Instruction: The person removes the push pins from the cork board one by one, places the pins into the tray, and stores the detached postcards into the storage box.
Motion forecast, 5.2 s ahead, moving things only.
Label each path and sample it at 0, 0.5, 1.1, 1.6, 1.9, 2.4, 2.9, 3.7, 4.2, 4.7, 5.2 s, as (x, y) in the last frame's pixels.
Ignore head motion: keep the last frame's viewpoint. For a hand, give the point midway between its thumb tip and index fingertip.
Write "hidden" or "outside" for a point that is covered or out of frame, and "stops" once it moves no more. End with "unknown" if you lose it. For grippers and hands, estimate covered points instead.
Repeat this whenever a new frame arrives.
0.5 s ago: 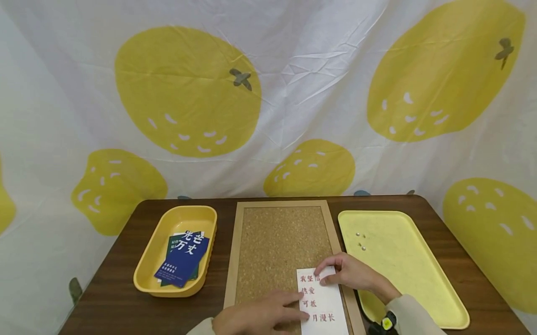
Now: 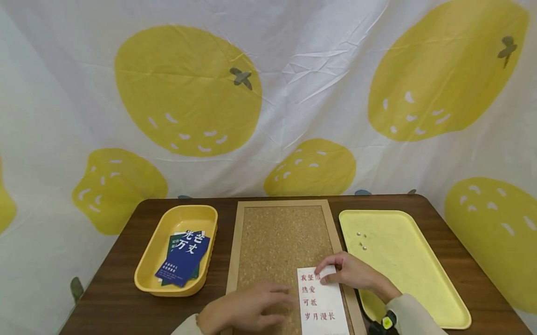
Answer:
white postcard with red Chinese writing: (322, 301) (321, 300) (322, 299) (322, 299) (322, 299) (322, 299) (321, 299) (322, 299) (322, 297) (321, 293) (311, 281)
left hand: (292, 302) (278, 289) (257, 277) (232, 267) (215, 260) (189, 249) (168, 241) (167, 250) stops
right hand: (319, 272) (319, 271) (319, 270) (319, 270) (319, 269) (319, 269) (319, 269) (319, 269) (319, 268) (319, 264) (309, 252)

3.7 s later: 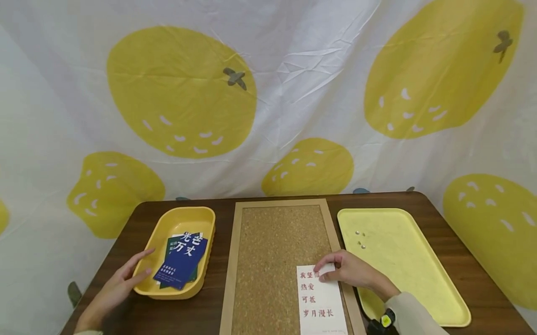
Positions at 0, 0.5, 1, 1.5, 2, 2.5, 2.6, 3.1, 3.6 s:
white postcard with red Chinese writing: (321, 299) (321, 297) (320, 293) (309, 281) (293, 273) (273, 263) (270, 260) (252, 255) (238, 253)
right hand: (318, 269) (318, 268) (318, 264) (307, 252) (293, 244) (276, 234) (273, 233) (258, 228) (247, 227)

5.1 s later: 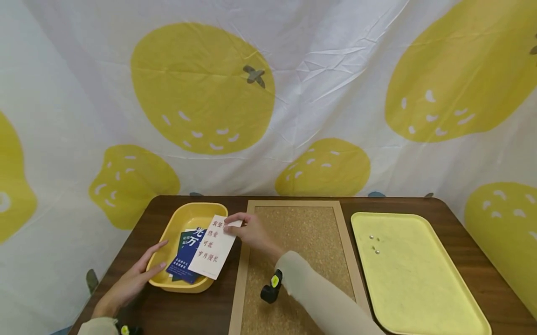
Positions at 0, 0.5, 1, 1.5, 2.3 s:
white postcard with red Chinese writing: (214, 247) (210, 246) (202, 249) (191, 253) (192, 258)
right hand: (230, 222) (227, 223) (217, 229) (209, 234) (217, 231)

